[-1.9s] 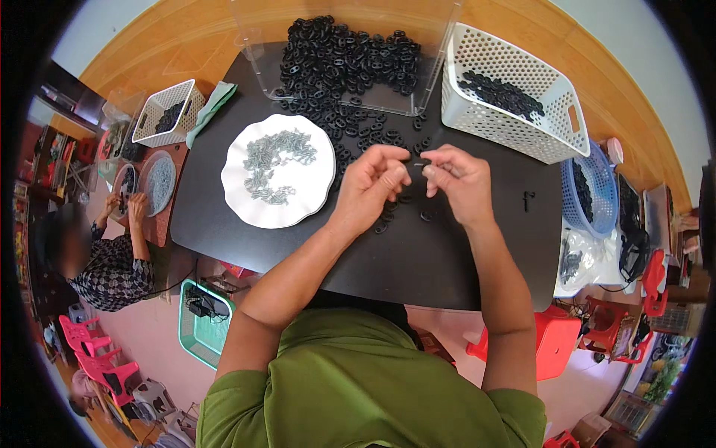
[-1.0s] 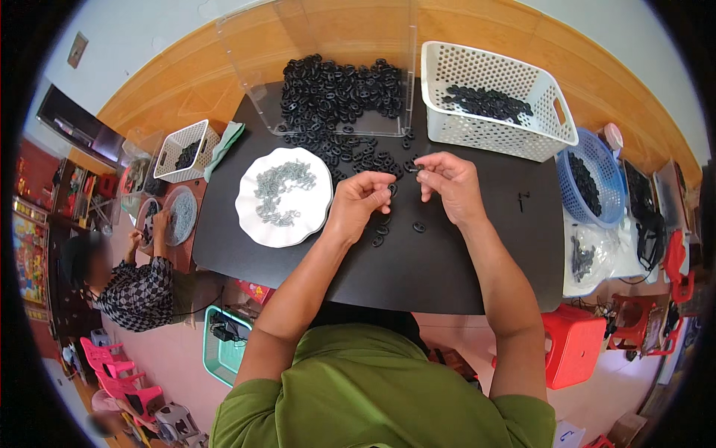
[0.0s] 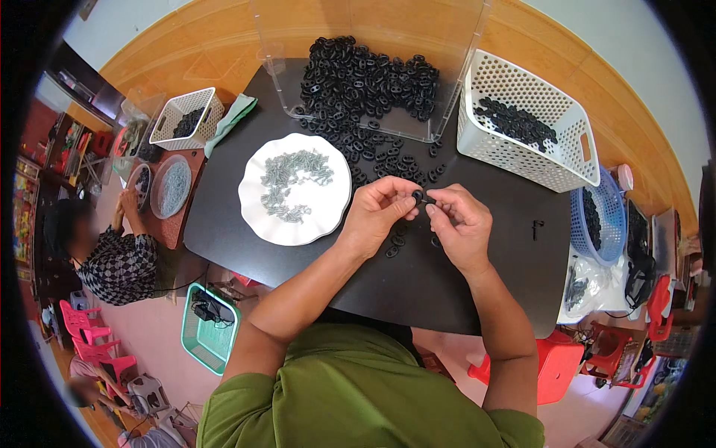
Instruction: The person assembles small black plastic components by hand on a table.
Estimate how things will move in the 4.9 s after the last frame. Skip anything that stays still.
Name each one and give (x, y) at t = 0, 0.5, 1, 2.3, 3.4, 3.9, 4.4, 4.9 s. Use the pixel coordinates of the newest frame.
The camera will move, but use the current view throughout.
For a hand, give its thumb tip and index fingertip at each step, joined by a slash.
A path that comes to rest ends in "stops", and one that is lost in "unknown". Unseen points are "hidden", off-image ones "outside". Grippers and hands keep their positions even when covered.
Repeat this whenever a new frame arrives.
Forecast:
black oval plastic piece with metal clip: (427, 199) (426, 198) (424, 199) (422, 207) (442, 194) hidden hidden hidden
black oval plastic piece: (418, 197) (422, 197) (421, 199) (421, 207) (441, 195) hidden hidden hidden
black oval plastic piece: (436, 242) (436, 242) (436, 242) (436, 242) (436, 242) (436, 242) (430, 224) (442, 221)
left hand: (413, 200)/(418, 192) (416, 202)/(424, 188) (413, 201)/(419, 189) (417, 205)/(420, 202) (421, 193)/(430, 190) (408, 184)/(420, 185) (401, 181)/(412, 182) (433, 351)/(448, 346)
right hand: (430, 209)/(431, 196) (430, 206)/(430, 194) (428, 208)/(428, 194) (426, 214)/(420, 192) (439, 205)/(438, 182) (514, 172)/(516, 150) (433, 229)/(440, 222) (441, 218)/(447, 214)

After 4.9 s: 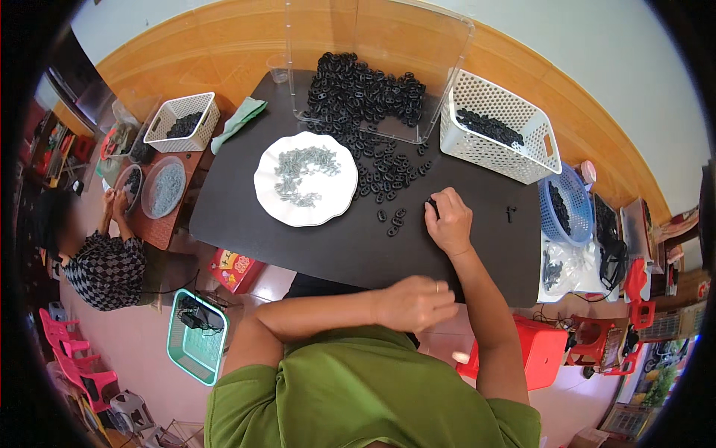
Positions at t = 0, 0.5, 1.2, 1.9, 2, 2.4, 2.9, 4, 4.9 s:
left hand: (436, 315)/(449, 308) (359, 311)/(359, 305) (349, 308)/(350, 304) (339, 312)/(339, 307) (336, 312)/(335, 307) (335, 308)/(336, 303) (340, 303)/(341, 299) (342, 301)/(340, 296) (328, 312)/(331, 307)
right hand: (430, 204)/(435, 199) (430, 199)/(437, 196) (426, 207)/(432, 204) (389, 173)/(384, 155) (380, 177)/(376, 155) (417, 193)/(411, 184) (457, 223)/(459, 216) (390, 182)/(389, 180) (410, 178)/(410, 171)

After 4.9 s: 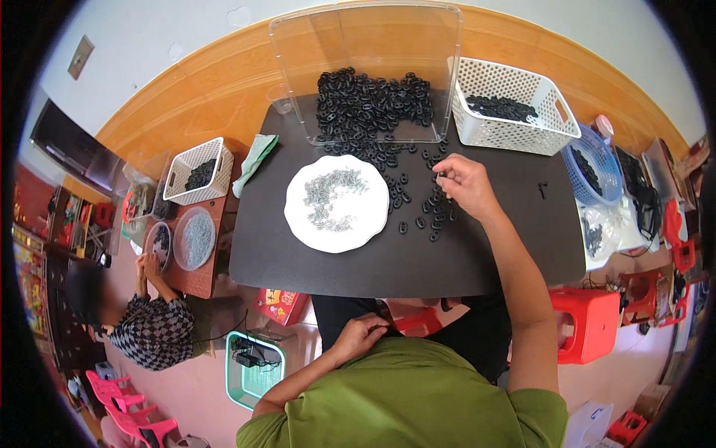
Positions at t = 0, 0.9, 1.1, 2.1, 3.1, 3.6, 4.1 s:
black oval plastic piece with metal clip: (440, 176) (421, 197) (420, 199) (438, 184) hidden hidden (435, 183)
left hand: (385, 329)/(387, 324) (415, 204)/(413, 199) (413, 203)/(412, 201) (335, 199)/(334, 198) stops
right hand: (439, 181)/(438, 174) (424, 199)/(422, 196) (426, 197)/(423, 196) (442, 176)/(443, 182) unknown

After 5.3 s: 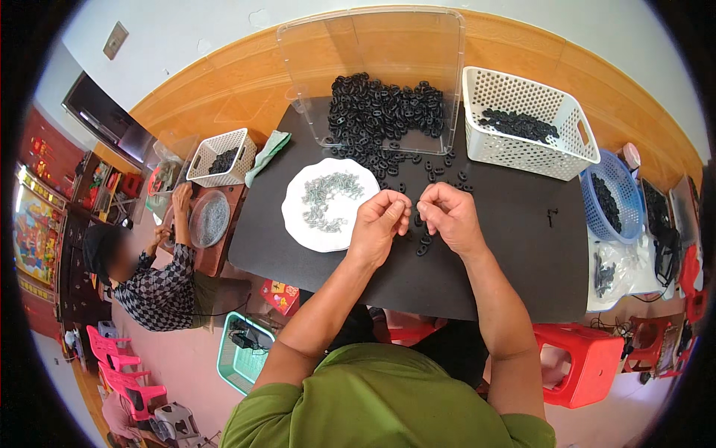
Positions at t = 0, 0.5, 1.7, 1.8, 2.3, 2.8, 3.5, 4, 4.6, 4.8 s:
black oval plastic piece with metal clip: (420, 205) (412, 208) (447, 181) (447, 181) (446, 192) (440, 196) (434, 195) stops
left hand: (402, 201)/(407, 204) (403, 207)/(407, 211) (418, 218)/(414, 211) (420, 216)/(416, 208) (426, 207)/(430, 195) (425, 204)/(430, 186) (429, 206)/(432, 184) (423, 206)/(430, 186) stops
right hand: (421, 205)/(424, 209) (414, 209)/(421, 214) (453, 178)/(452, 186) (453, 178)/(452, 185) (453, 193)/(454, 200) (443, 202)/(450, 207) (436, 200)/(443, 206) (434, 202)/(440, 210) (430, 206)/(434, 213) (431, 204)/(434, 208)

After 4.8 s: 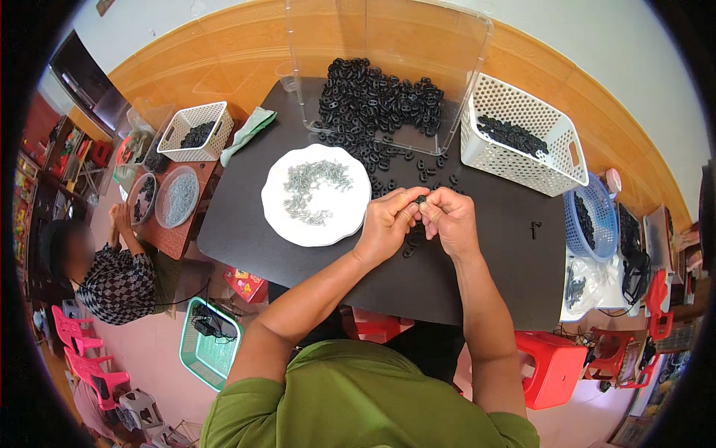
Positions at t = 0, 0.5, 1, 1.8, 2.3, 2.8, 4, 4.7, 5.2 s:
black oval plastic piece with metal clip: (422, 200) (421, 200) (423, 205) (423, 202) (536, 119) hidden hidden hidden hidden
black oval plastic piece: (421, 200) (420, 200) (423, 205) (423, 202) (536, 119) hidden hidden hidden hidden
black oval plastic piece: hidden hidden hidden hidden hidden hidden hidden (408, 178) (442, 181)
left hand: (414, 206)/(426, 193) (414, 203)/(421, 180) (417, 205)/(415, 181) (417, 200)/(414, 181) (399, 186)/(399, 177) (458, 281)/(450, 277) (455, 253)/(442, 254) (455, 250)/(442, 252) (430, 207)/(428, 198)
right hand: (423, 206)/(426, 211) (421, 207)/(422, 189) (419, 211)/(419, 200) (420, 210)/(419, 192) (533, 126)/(536, 113) (468, 189)/(468, 183) (410, 168)/(404, 154) (414, 183)/(410, 170) (443, 185)/(443, 179)

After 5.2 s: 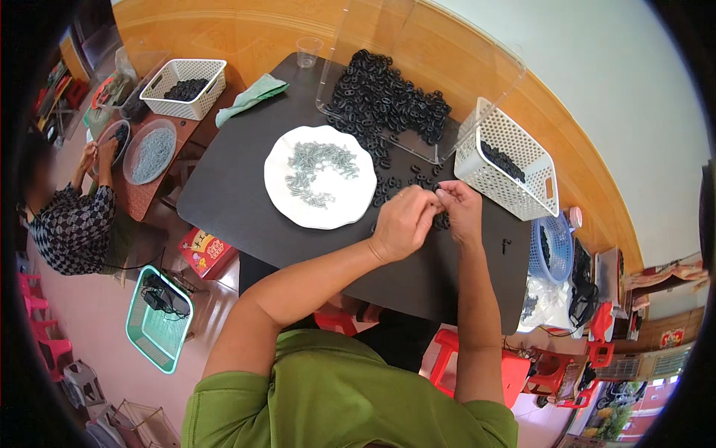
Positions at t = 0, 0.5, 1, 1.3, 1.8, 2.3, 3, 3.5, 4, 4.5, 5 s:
left hand: (433, 208)/(435, 200) (436, 227)/(435, 218) (440, 255)/(452, 245) (439, 241)/(448, 232) (432, 218)/(437, 209) (430, 215)/(433, 207) (426, 210)/(429, 202) (413, 210)/(416, 203) (426, 213)/(435, 199) (331, 182)/(332, 179) (328, 170)/(326, 169)
right hand: (438, 191)/(439, 186) (443, 205)/(443, 199) (403, 189)/(405, 183) (404, 190)/(405, 181) (406, 189)/(409, 179) (412, 184)/(416, 179) (414, 184)/(417, 182) (438, 185)/(437, 180) (452, 190)/(453, 184) (442, 187)/(443, 189) (438, 191)/(436, 194)

